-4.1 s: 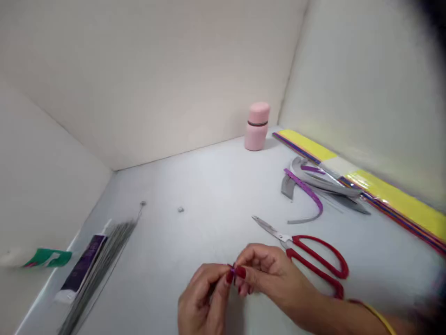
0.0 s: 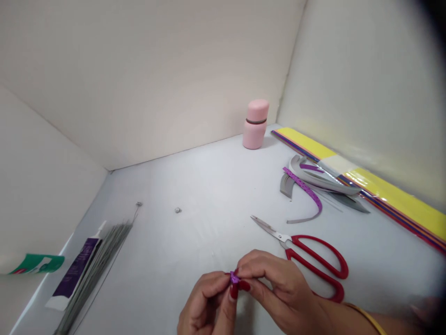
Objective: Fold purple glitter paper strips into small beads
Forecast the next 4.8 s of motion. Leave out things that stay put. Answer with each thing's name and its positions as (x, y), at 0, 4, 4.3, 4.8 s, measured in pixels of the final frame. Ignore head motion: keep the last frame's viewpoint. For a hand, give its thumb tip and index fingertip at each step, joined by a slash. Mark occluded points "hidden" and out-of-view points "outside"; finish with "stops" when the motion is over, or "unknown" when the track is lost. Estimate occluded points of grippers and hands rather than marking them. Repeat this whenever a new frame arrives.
folded purple glitter paper bead: (234, 278) (236, 279) (240, 288) (239, 283)
right hand: (245, 281)/(239, 285) (235, 270)/(240, 295) (241, 280)/(244, 307) (240, 268)/(240, 302)

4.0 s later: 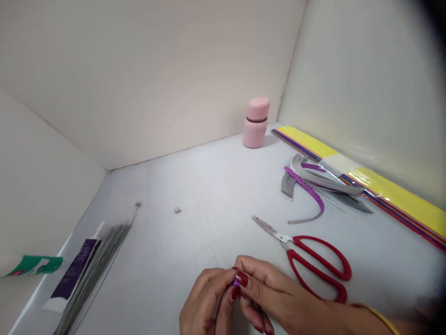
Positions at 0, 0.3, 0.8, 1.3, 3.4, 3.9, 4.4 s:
folded purple glitter paper bead: (236, 283) (240, 293) (240, 287) (240, 288) (238, 286) (239, 289) (236, 280)
right hand: (235, 274)/(240, 299) (241, 284)/(245, 311) (240, 272)/(241, 306) (242, 275)/(245, 309) (235, 276)/(247, 301) (237, 279)/(242, 310) (233, 270)/(235, 296)

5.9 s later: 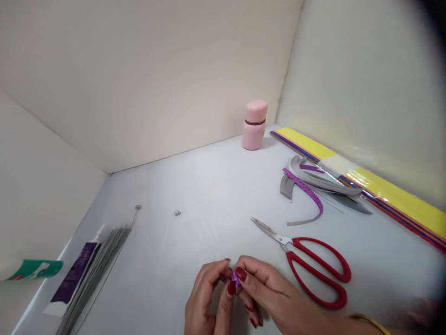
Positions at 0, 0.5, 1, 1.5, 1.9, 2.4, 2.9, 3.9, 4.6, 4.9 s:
folded purple glitter paper bead: (236, 279) (236, 280) (237, 280) (234, 280) (232, 281) (234, 280) (237, 290) (233, 280) stops
left hand: (227, 287)/(232, 273) (228, 285)/(237, 280) (227, 287)/(235, 279) (225, 287)/(233, 277) (226, 289)/(234, 278) (226, 289)/(236, 277) (230, 286)/(242, 283) (223, 285)/(232, 279) (224, 289)/(228, 275) (228, 289)/(232, 271)
right hand: (236, 267)/(241, 295) (234, 270)/(246, 299) (239, 266)/(244, 298) (235, 274)/(235, 293) (233, 272)/(236, 292) (234, 269)/(237, 288) (237, 280)/(240, 304) (236, 269)/(238, 289) stops

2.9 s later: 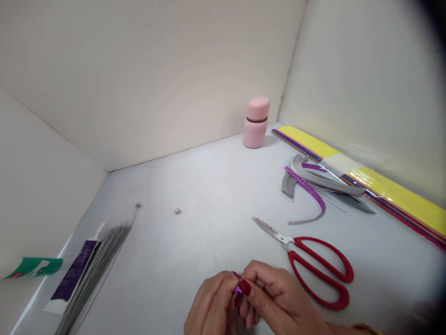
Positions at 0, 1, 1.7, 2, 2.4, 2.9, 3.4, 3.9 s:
folded purple glitter paper bead: (238, 289) (234, 280) (235, 281) (234, 280) (235, 276) (235, 275) (234, 274) (236, 282)
left hand: (231, 286)/(243, 283) (223, 284)/(233, 279) (225, 288)/(228, 275) (229, 289)/(233, 271) (228, 288)/(235, 272) (227, 287)/(240, 279) (228, 285)/(234, 270) (227, 287)/(236, 281)
right hand: (238, 280)/(241, 303) (237, 268)/(238, 289) (238, 268)/(237, 290) (238, 269)/(239, 291) (237, 263)/(238, 290) (237, 274)/(240, 298) (235, 267)/(239, 294) (238, 270)/(238, 298)

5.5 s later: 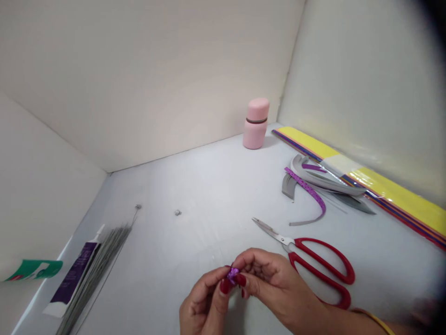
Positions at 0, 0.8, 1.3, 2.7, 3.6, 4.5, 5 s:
folded purple glitter paper bead: (233, 274) (230, 275) (227, 275) (231, 277) (229, 276) (228, 284) (231, 284)
right hand: (235, 277)/(233, 278) (238, 270)/(239, 265) (235, 283)/(239, 292) (240, 293)/(227, 300) (246, 290)/(229, 289) (245, 288)/(239, 299) (241, 297)/(241, 307)

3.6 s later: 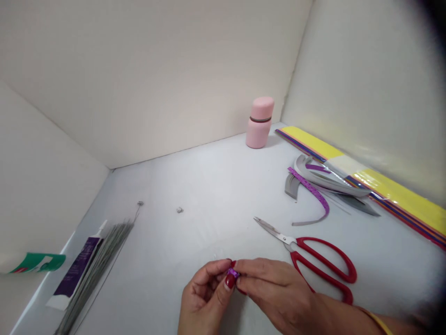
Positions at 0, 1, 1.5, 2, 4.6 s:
left hand: (238, 276)/(229, 265) (231, 278)/(234, 279) (235, 279)/(236, 280) (231, 287)/(237, 280) (233, 278)/(226, 278)
right hand: (249, 288)/(232, 287) (248, 286)/(243, 296) (245, 295)/(245, 305) (237, 275)/(238, 290) (234, 285)/(239, 293)

